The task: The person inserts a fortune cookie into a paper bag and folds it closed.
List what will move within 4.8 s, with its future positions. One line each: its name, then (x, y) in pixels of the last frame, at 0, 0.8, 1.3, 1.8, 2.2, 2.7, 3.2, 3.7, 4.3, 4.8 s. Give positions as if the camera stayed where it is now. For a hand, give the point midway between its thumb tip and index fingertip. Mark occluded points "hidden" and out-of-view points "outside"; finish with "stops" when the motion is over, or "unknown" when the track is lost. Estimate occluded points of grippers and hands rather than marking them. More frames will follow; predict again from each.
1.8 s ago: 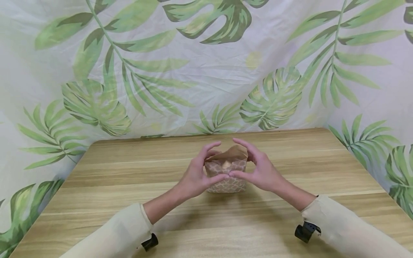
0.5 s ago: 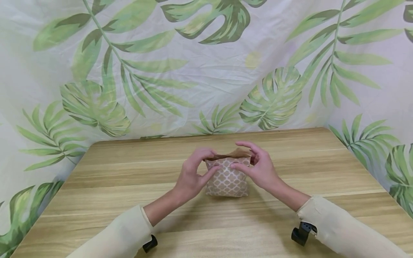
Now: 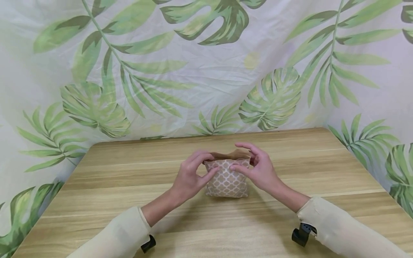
brown paper bag with white pattern: (227, 176) (228, 177) (227, 178) (227, 178) (227, 179) (228, 182) (228, 180) (229, 184) (231, 187) (232, 189)
left hand: (209, 164) (213, 158) (216, 163) (217, 165) (219, 165) (219, 163) (218, 160) (217, 159) (216, 158) (212, 159)
right hand: (225, 156) (226, 158) (233, 163) (231, 161) (226, 164) (227, 161) (226, 159) (228, 159) (230, 158) (233, 157)

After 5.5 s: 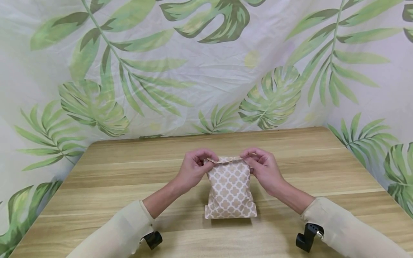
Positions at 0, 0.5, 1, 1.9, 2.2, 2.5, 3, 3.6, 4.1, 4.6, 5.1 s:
brown paper bag with white pattern: (230, 188) (226, 186) (230, 185) (226, 183) (227, 183) (227, 179) (224, 179) (227, 183) stops
left hand: (207, 162) (206, 161) (211, 165) (221, 164) (222, 165) (216, 165) (216, 165) (221, 165) (220, 165) (230, 161) (228, 162)
right hand: (234, 157) (234, 158) (234, 156) (227, 161) (228, 162) (228, 162) (225, 163) (225, 165) (232, 162) stops

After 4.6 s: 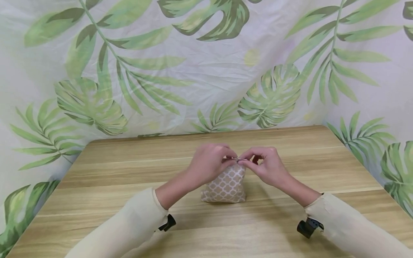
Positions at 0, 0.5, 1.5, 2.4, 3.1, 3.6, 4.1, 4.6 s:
brown paper bag with white pattern: (225, 182) (226, 183) (228, 183) (229, 184) (228, 185) (230, 184) (231, 185) (233, 188)
left hand: (229, 160) (227, 161) (212, 162) (229, 161) (233, 160) (227, 161) (219, 163) (207, 164)

